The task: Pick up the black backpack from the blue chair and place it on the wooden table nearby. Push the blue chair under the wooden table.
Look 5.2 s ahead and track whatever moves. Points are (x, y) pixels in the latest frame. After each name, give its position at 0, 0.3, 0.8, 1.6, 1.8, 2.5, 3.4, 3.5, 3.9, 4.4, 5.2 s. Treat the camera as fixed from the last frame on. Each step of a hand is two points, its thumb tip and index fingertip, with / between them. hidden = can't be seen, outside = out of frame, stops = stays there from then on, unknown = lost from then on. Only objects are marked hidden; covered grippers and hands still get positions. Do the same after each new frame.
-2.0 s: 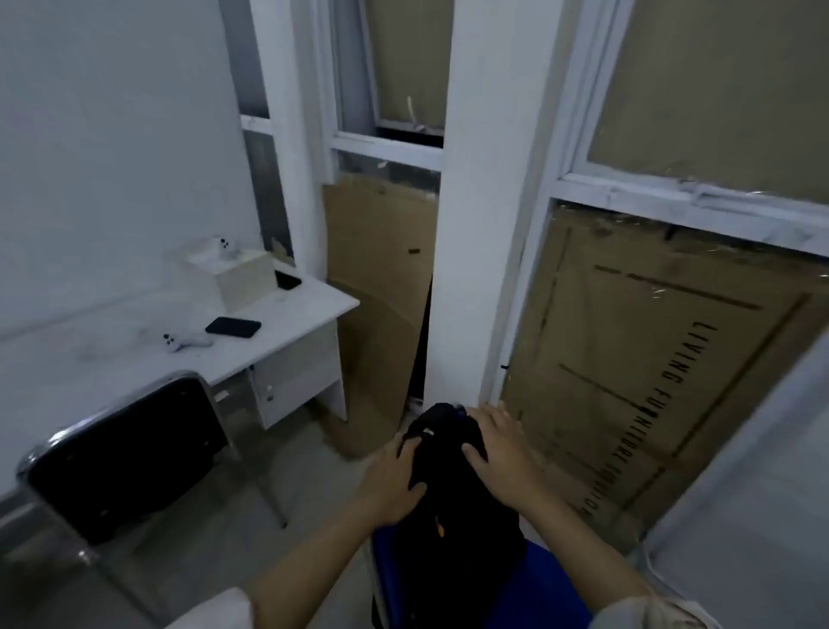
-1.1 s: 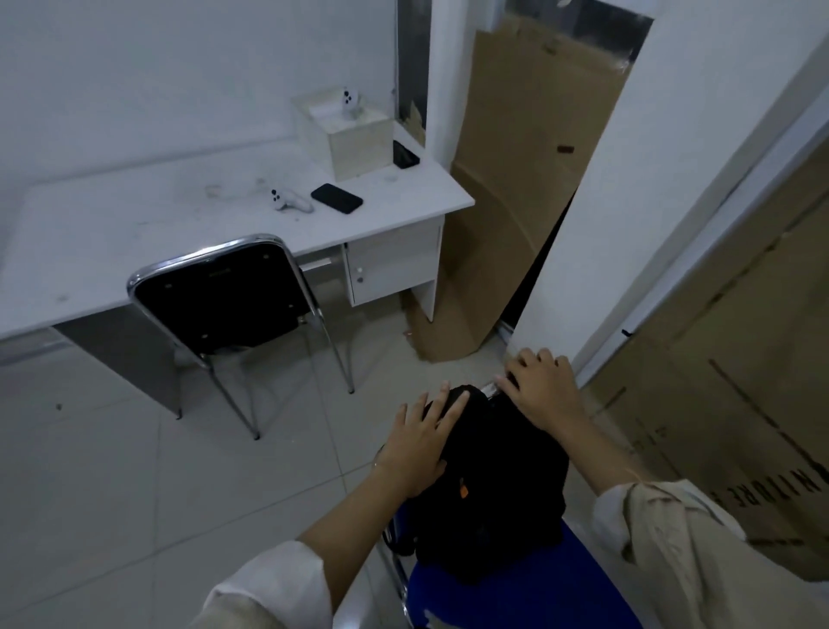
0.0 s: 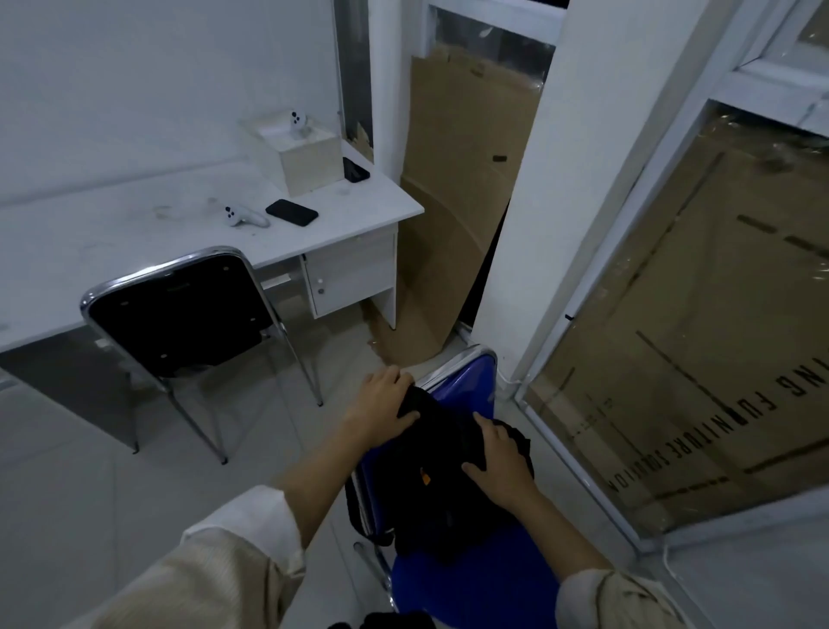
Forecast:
black backpack: (444, 477) (443, 506) (455, 522) (424, 594) outside outside hidden hidden hidden hidden hidden
left hand: (420, 411)/(412, 383) (380, 473)/(384, 463) (408, 522)/(420, 475) (435, 526)/(448, 532) (454, 566)/(465, 572) outside unknown
right hand: (459, 463)/(477, 410) (459, 474)/(462, 450) (475, 488)/(471, 492) (447, 580)/(474, 546) outside outside unknown

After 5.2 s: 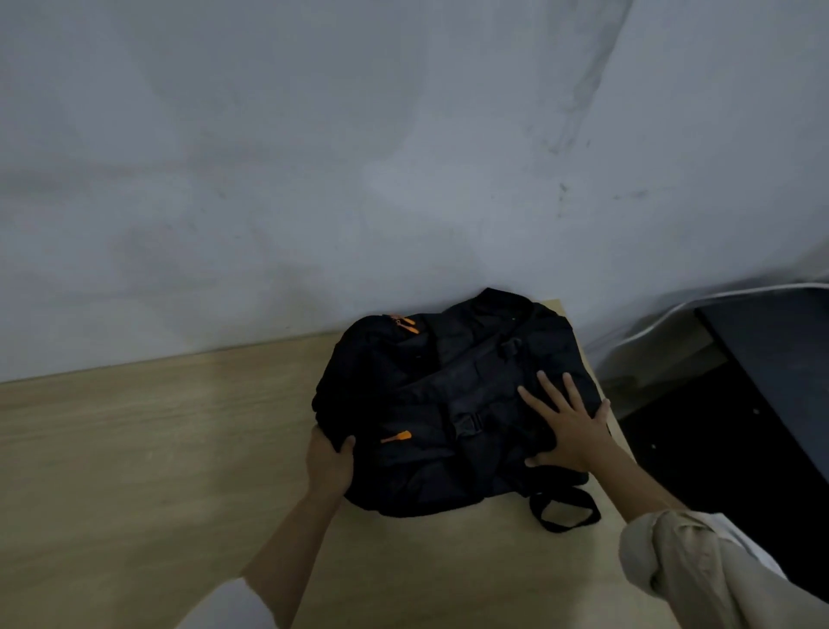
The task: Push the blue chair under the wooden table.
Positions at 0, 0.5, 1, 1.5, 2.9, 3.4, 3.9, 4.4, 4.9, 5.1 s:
left hand: (349, 438)/(328, 421) (354, 435)/(317, 408) (340, 586)/(327, 533) outside unknown
right hand: (523, 468)/(522, 388) (523, 459)/(523, 379) (515, 546)/(523, 487) outside unknown

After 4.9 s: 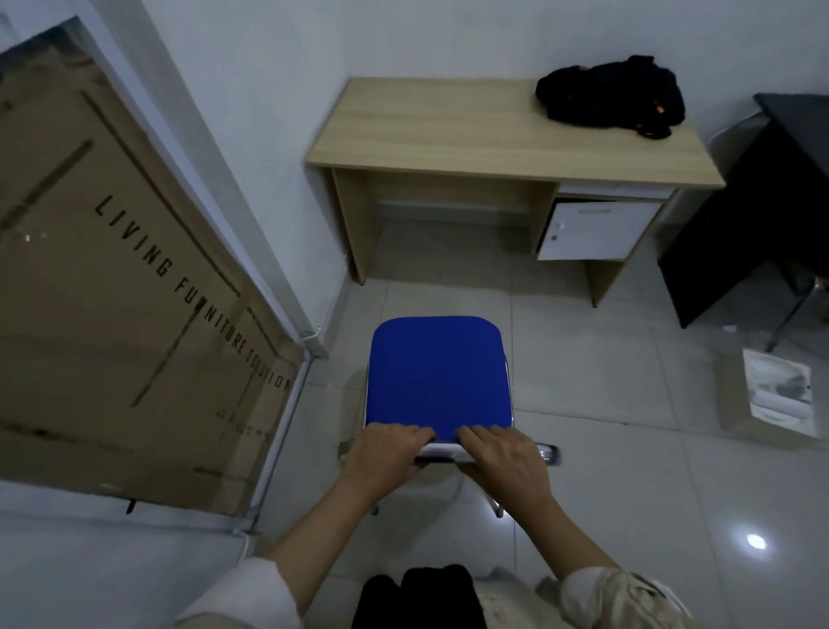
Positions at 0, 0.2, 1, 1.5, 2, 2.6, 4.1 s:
blue chair with chrome frame: (440, 396) (441, 383) (455, 295) (462, 255) (467, 224) (469, 217) (478, 218)
left hand: (432, 458)/(431, 436) (435, 432)/(434, 409) (446, 292)/(445, 283) (457, 238)/(458, 229) (464, 189)/(463, 185) (464, 178)/(463, 167) (465, 157)/(477, 131)
right hand: (460, 463)/(470, 450) (454, 441)/(464, 425) (462, 298)/(469, 291) (477, 242)/(482, 234) (480, 196)/(483, 189) (485, 171)/(491, 164) (496, 163)/(495, 146)

